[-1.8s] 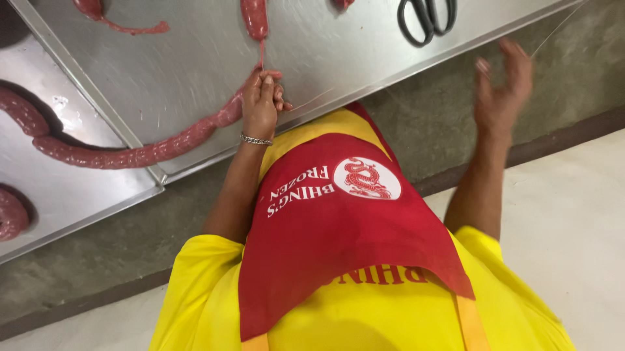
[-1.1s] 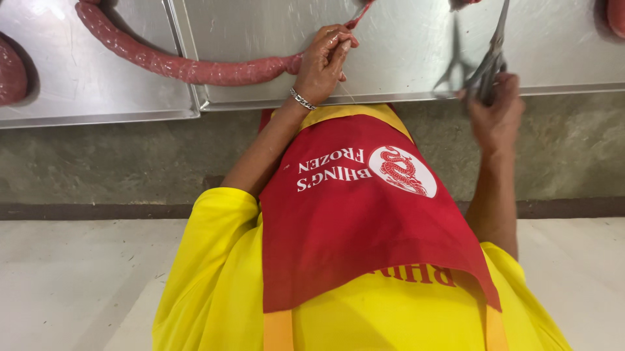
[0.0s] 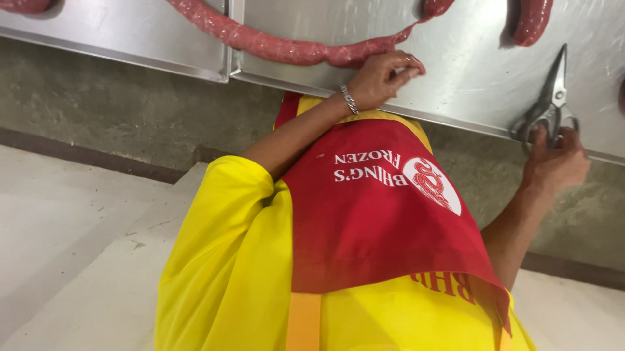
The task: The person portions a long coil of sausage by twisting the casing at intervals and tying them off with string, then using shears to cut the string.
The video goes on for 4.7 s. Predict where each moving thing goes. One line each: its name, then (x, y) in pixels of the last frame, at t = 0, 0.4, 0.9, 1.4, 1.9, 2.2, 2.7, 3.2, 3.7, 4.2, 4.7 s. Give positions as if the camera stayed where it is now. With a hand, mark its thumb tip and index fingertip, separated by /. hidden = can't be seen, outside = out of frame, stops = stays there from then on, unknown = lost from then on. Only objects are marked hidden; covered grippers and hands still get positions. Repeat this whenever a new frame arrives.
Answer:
black-handled shears: (556, 105) outside stops
long coiled sausage: (278, 49) (278, 49) (278, 49) (278, 49) (278, 49) (278, 49) (231, 27) (301, 37) (241, 1) outside (262, 8)
thin white string: (426, 79) (445, 67) (441, 58) (423, 98) (439, 105) (433, 116) hidden hidden hidden hidden hidden
left hand: (416, 68)/(420, 66) (437, 72)/(451, 69) (433, 74)/(439, 76) (425, 101)/(430, 105) (415, 86)/(416, 88) (417, 115)/(424, 112) (319, 65)/(313, 40) (289, 58)/(276, 25) (310, 74)/(312, 61) (323, 84)/(321, 61) (319, 95)/(299, 64)
right hand: (540, 136)/(558, 135) (432, 82)/(416, 79) (452, 57)/(438, 37) (423, 107)/(428, 103) (499, 109)/(495, 102) (491, 104)/(497, 58) (355, 90)/(384, 39) (395, 29)/outside (314, 80)/(307, 42) (362, 60)/(377, 30) (396, 61)/(414, 33)

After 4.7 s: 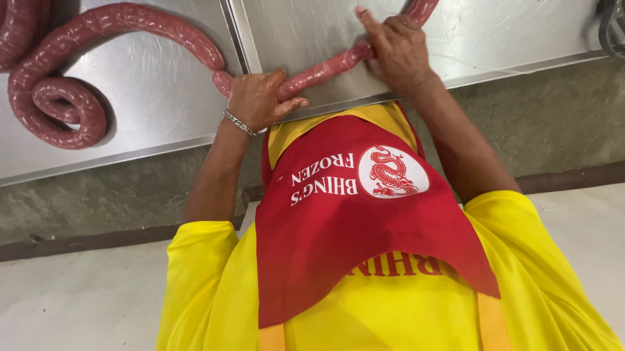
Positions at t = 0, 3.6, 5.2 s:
long coiled sausage: (217, 68) (266, 76) (226, 53)
left hand: (308, 107)/(280, 88) outside/(361, 26) outside
right hand: (365, 42)/(367, 10) (385, 11)/(355, 2) (329, 35)/(345, 31)

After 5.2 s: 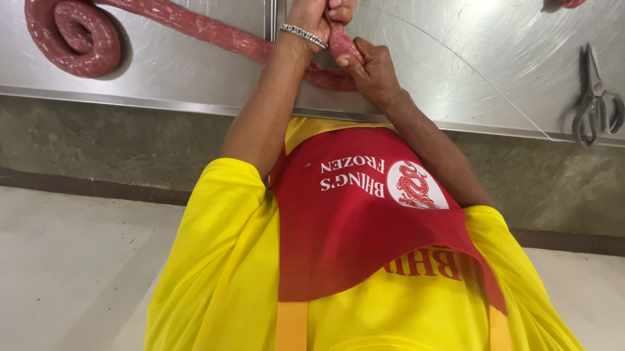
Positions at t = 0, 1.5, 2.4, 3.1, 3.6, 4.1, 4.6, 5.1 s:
long coiled sausage: (234, 41) (226, 37) (215, 34) (197, 34) (226, 45) (206, 42) (190, 37) (185, 25)
pair of curved sausage links: hidden (339, 18) (327, 23) (338, 9) outside (315, 18) outside outside
thin white string: (469, 68) (480, 87) (469, 156) hidden hidden (437, 144) (404, 102) (396, 87)
left hand: outside (346, 21)/(347, 45) (329, 41)/(319, 54) (336, 65)/(335, 75) (328, 64)/(336, 79) (318, 51)/(319, 61) (313, 56)/(316, 68) (321, 70)/(325, 84)
right hand: (339, 58)/(353, 60) (435, 101)/(434, 105) (513, 197)/(517, 196) (514, 70)/(540, 42) (364, 93)/(358, 73) (506, 183)/(515, 182) (563, 157)/(553, 158) (373, 27)/outside

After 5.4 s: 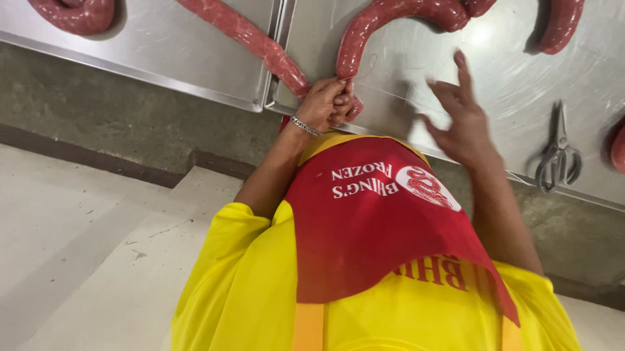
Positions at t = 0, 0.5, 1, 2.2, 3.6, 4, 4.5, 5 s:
black-handled shears: (561, 151) (561, 151) (561, 151) (404, 118) (499, 142) stops
long coiled sausage: (249, 37) (244, 29) (222, 28) (268, 58) (224, 28) (242, 27) (254, 33) (244, 45)
pair of curved sausage links: (435, 8) (348, 39) (354, 24) (346, 35) (339, 5) (475, 80) hidden hidden
thin white string: (410, 98) (463, 196) (473, 221) (360, 110) hidden (370, 125) (375, 128) (388, 119)
left hand: (344, 80)/(344, 93) (339, 72)/(338, 80) (347, 68)/(358, 72) (340, 72)/(346, 85) (373, 63)/(373, 58) (366, 54)/(358, 68) (390, 65)/(384, 78) (401, 54)/(397, 64)
right hand: (421, 120)/(417, 101) (495, 240)/(495, 238) (549, 284)/(542, 289) (416, 148)/(399, 123) (432, 41)/(439, 26) (525, 94)/(532, 87) (598, 151)/(602, 154) (520, 108)/(525, 102)

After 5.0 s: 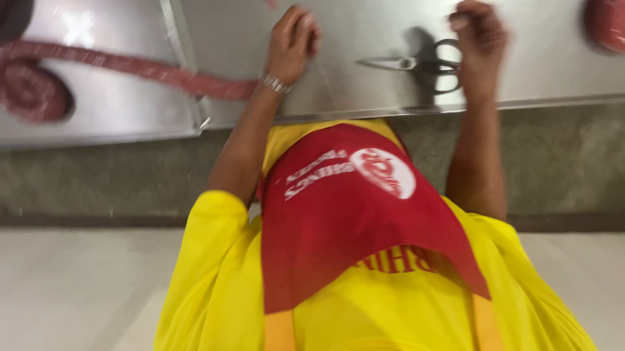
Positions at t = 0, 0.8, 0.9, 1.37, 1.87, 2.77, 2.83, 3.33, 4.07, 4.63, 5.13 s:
black-handled shears: (420, 65) (420, 65) (420, 65) (420, 65) (420, 65) (420, 65) (420, 65) (420, 65) (490, 59) (529, 74) (529, 74)
long coiled sausage: (146, 70) (219, 84) (219, 84) (219, 84) (219, 84) (219, 84) (219, 84) (235, 69) (184, 79) (187, 97) (180, 97)
thin white string: (327, 88) (372, 65) (366, 68) (345, 74) (366, 60) (341, 70) (341, 69) hidden hidden hidden (412, 95)
left hand: (308, 18)/(312, 29) (355, 66)/(360, 67) (345, 67)/(353, 73) (328, 92)/(327, 93) (360, 74)/(364, 76) (335, 87)/(337, 81) (337, 93)/(339, 87) unknown
right hand: (457, 22)/(460, 13) (382, 53)/(387, 62) (376, 62)/(381, 66) (370, 56)/(372, 68) (381, 60)/(358, 42) (366, 66)/(367, 30) (356, 64)/(366, 14) (326, 90)/(324, 38) (485, 86)/(530, 44) (482, 93)/(542, 68) (373, 61)/(377, 33)

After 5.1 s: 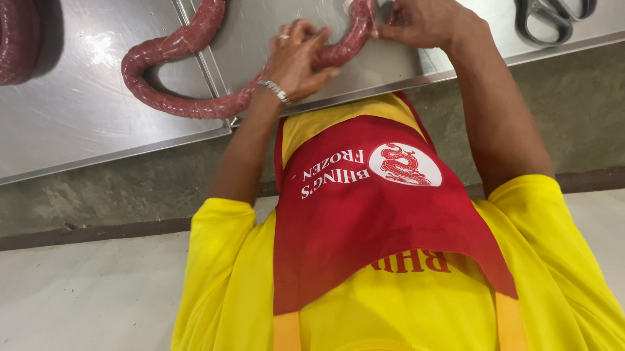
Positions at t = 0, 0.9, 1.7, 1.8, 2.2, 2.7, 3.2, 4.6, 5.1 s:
long coiled sausage: (186, 106) (185, 104) (189, 113) (192, 112) (194, 110) (195, 111) (201, 100) (186, 99) (181, 112)
thin white string: (425, 63) (430, 67) (424, 61) (426, 62) (429, 58) (428, 49) (446, 71) (398, 54) (441, 84)
left hand: (329, 71)/(333, 33) (361, 81)/(365, 43) (387, 73)/(378, 38) (391, 67)/(384, 37) (404, 54)/(405, 34) (404, 51)/(408, 53) (390, 41)/(397, 52) (387, 57)/(387, 30) (385, 72)/(397, 62)
right hand: (376, 33)/(377, 1) (395, 49)/(394, 34) (413, 40)/(413, 34) (413, 40)/(414, 35) (427, 35)/(426, 30) (421, 60)/(429, 32) (556, 104)/(548, 114) (401, 45)/(405, 54) (451, 101)/(455, 97)

